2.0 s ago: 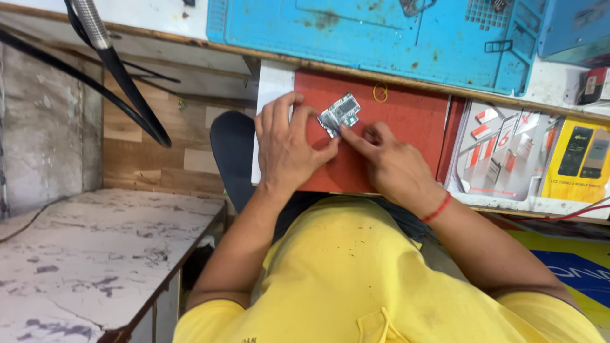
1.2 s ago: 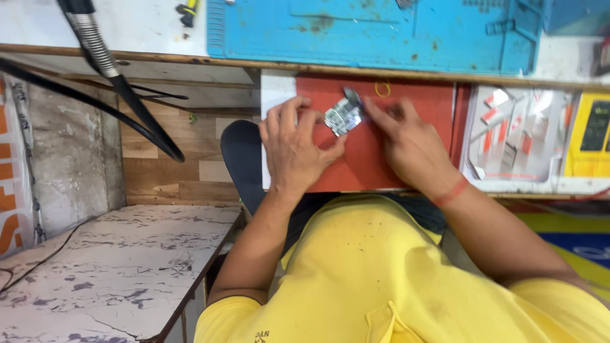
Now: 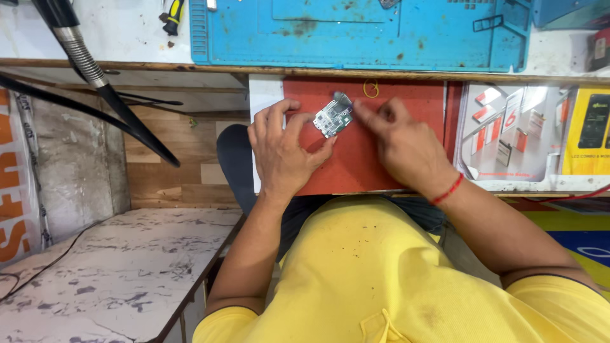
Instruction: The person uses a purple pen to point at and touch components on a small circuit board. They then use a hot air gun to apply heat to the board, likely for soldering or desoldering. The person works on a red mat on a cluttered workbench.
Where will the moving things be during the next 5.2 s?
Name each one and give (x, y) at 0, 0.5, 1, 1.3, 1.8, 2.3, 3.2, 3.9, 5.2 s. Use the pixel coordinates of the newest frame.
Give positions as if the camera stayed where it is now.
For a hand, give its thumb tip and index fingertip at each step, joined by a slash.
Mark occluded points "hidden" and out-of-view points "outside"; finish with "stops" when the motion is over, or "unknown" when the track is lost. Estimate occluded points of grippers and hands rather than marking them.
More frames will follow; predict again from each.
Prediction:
purple toothbrush: (351, 105) (340, 126) (344, 132) (345, 133) (337, 123) (346, 122) (349, 116) (356, 120) (320, 157)
left hand: (330, 140)/(312, 120) (330, 140)/(312, 115) (331, 140)/(310, 111) (332, 141)/(309, 106) (331, 137)/(314, 114) (335, 139)/(315, 116) (336, 139)/(316, 121) (339, 139)/(319, 122) (317, 139)/(328, 141)
right hand: (384, 132)/(357, 103) (373, 147)/(341, 125) (387, 157)/(349, 129) (388, 160)/(351, 128) (378, 150)/(344, 123) (378, 145)/(348, 120) (380, 143)/(354, 117) (388, 146)/(361, 117) (345, 148)/(341, 106)

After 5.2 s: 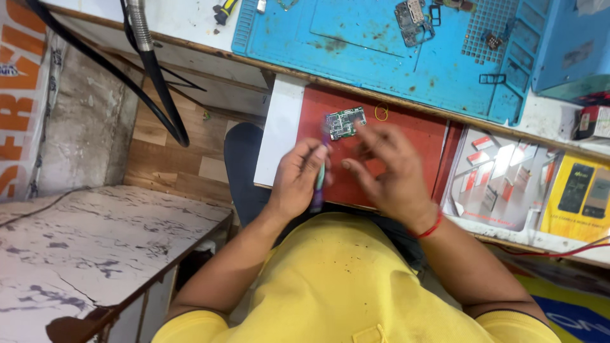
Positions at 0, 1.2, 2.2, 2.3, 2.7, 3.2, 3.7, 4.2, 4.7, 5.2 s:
small green circuit board: (346, 122) (335, 136) (333, 137) (329, 134) (331, 134) stops
purple toothbrush: (321, 167) (305, 136) (305, 136) (326, 153) (312, 134) (308, 139) (319, 157) (305, 137) (301, 137) (309, 148)
left hand: (323, 150)/(332, 154) (293, 151)/(301, 137) (292, 157)/(302, 139) (308, 174)/(324, 155) (302, 157)/(305, 142) (292, 161)/(302, 145) (297, 171)/(314, 157) (290, 152)/(299, 139) (282, 160)/(296, 140) (292, 163)/(306, 149)
right hand: (347, 162)/(353, 123) (355, 147)/(351, 126) stops

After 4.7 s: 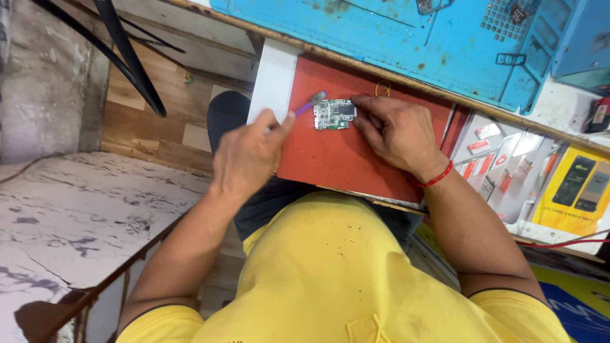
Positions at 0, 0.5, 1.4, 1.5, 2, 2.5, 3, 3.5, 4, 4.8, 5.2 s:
purple toothbrush: (299, 111) (308, 124) (318, 113) (332, 132) (320, 135) (328, 135) (326, 138) (315, 130) (305, 120) (306, 130) (308, 112)
left hand: (277, 136)/(294, 115) (289, 139)/(305, 125) (302, 149)/(314, 127) (310, 157)/(326, 135) (298, 161)/(316, 137) (302, 159)/(323, 138) (302, 160)/(321, 139) (291, 149)/(311, 133) (285, 143)/(298, 123) (287, 146)/(306, 128) (293, 134)/(302, 119)
right hand: (357, 119)/(354, 99) (358, 120)/(356, 99) (356, 125)/(358, 106) (357, 125)/(358, 105) (356, 131)/(358, 102) (351, 130)/(357, 101) (353, 140)/(354, 110) (348, 131)/(349, 102) (347, 130)/(351, 101) (352, 127)/(349, 100) (353, 123)/(356, 103)

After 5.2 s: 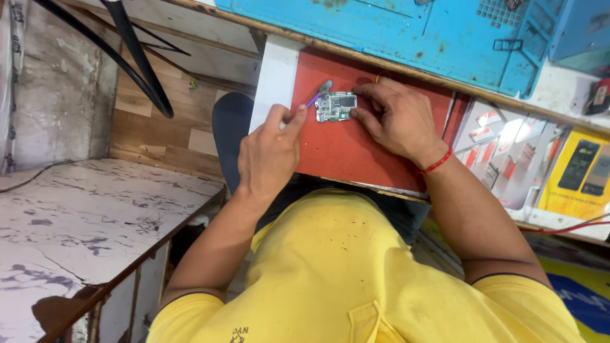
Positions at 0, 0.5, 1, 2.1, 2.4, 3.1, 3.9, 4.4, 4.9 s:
purple toothbrush: (310, 103) (329, 107) (332, 110) (327, 99) (324, 104) (321, 126) (309, 118) (314, 117) (302, 116)
left hand: (296, 125)/(304, 110) (307, 132)/(325, 111) (309, 139)/(323, 115) (306, 126)/(316, 105) (302, 134)/(313, 110) (297, 144)/(317, 121) (294, 142)/(304, 124) (292, 147)/(312, 126) (283, 141)/(297, 118)
right hand: (354, 113)/(357, 93) (358, 112)/(356, 90) (356, 115)/(366, 76) (353, 109)/(362, 72) (353, 112)/(362, 74) (356, 123)/(355, 92) (356, 123)/(358, 97) (356, 127)/(355, 96) (349, 119)/(343, 94)

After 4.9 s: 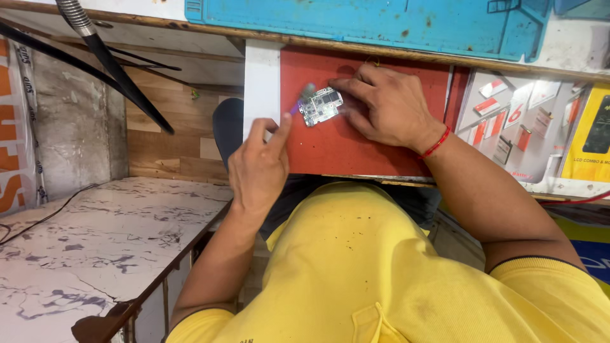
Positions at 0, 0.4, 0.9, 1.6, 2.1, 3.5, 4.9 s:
purple toothbrush: (294, 111) (305, 124) (301, 111) (306, 118) (308, 120) (304, 118) (294, 117)
left hand: (279, 139)/(289, 114) (295, 150)/(303, 129) (288, 141)/(302, 120) (288, 144)/(305, 123) (285, 146)/(303, 123) (283, 142)/(300, 122) (271, 147)/(286, 123)
right hand: (343, 107)/(333, 82) (350, 107)/(336, 85) (355, 103)/(344, 75) (342, 103)/(335, 76) (344, 99)/(335, 77) (335, 115)/(331, 79) (342, 101)/(336, 77)

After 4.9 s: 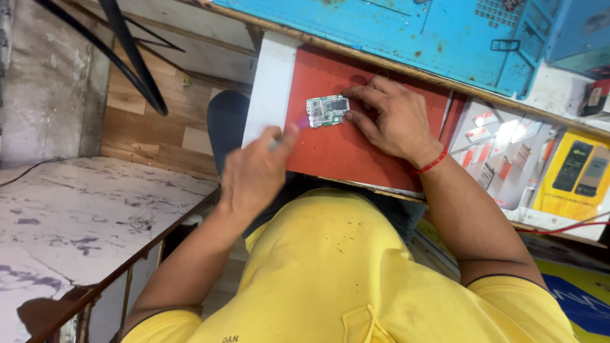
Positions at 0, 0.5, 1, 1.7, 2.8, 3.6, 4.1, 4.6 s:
purple toothbrush: (301, 124) (288, 115) (291, 116) (294, 116) (391, 107) (343, 127) (346, 119) (354, 100)
left hand: (274, 151)/(293, 129) (266, 146)/(281, 121) (268, 145)/(286, 123) (272, 144)/(287, 124) (329, 131)/(316, 101) (328, 135)/(313, 111) (330, 132)/(311, 110) (332, 136)/(310, 115)
right hand: (349, 115)/(347, 92) (345, 117)/(344, 94) (345, 116)/(345, 94) (347, 117)/(346, 96) (396, 133)/(393, 97) (364, 156)/(341, 125) (373, 151)/(352, 116) (374, 129)/(361, 97)

